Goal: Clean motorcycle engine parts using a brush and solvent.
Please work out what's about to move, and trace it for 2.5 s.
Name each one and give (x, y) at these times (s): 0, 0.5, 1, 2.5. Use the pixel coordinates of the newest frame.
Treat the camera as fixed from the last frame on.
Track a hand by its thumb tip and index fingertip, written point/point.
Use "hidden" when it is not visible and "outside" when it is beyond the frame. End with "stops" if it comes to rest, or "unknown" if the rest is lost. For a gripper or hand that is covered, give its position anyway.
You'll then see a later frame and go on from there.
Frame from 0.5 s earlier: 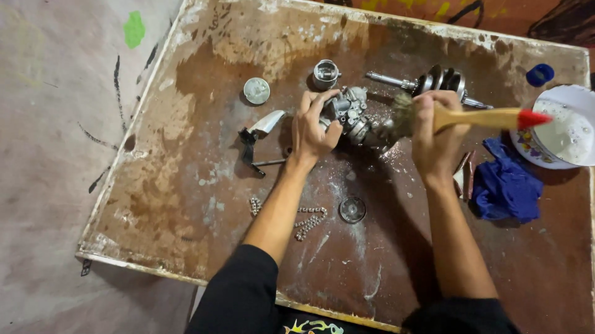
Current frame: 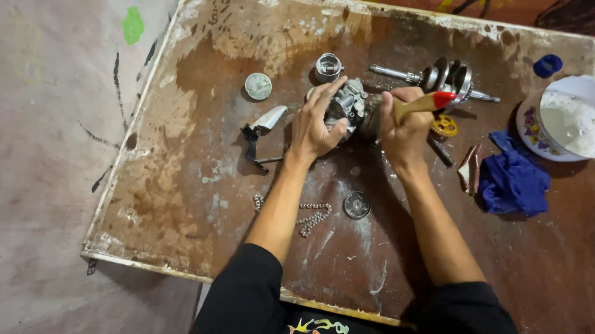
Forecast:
grey metal carburetor: (350, 108) (355, 119) (360, 123) (312, 83)
yellow paintbrush with red tip: (411, 108) (457, 104) (447, 150) (594, 209)
left hand: (347, 118)/(342, 77) (350, 145)/(352, 94) (360, 154)/(353, 94) (303, 60)/(274, 69)
right hand: (387, 93)/(388, 101) (427, 101)/(422, 107) (432, 138)/(410, 145) outside/(580, 199)

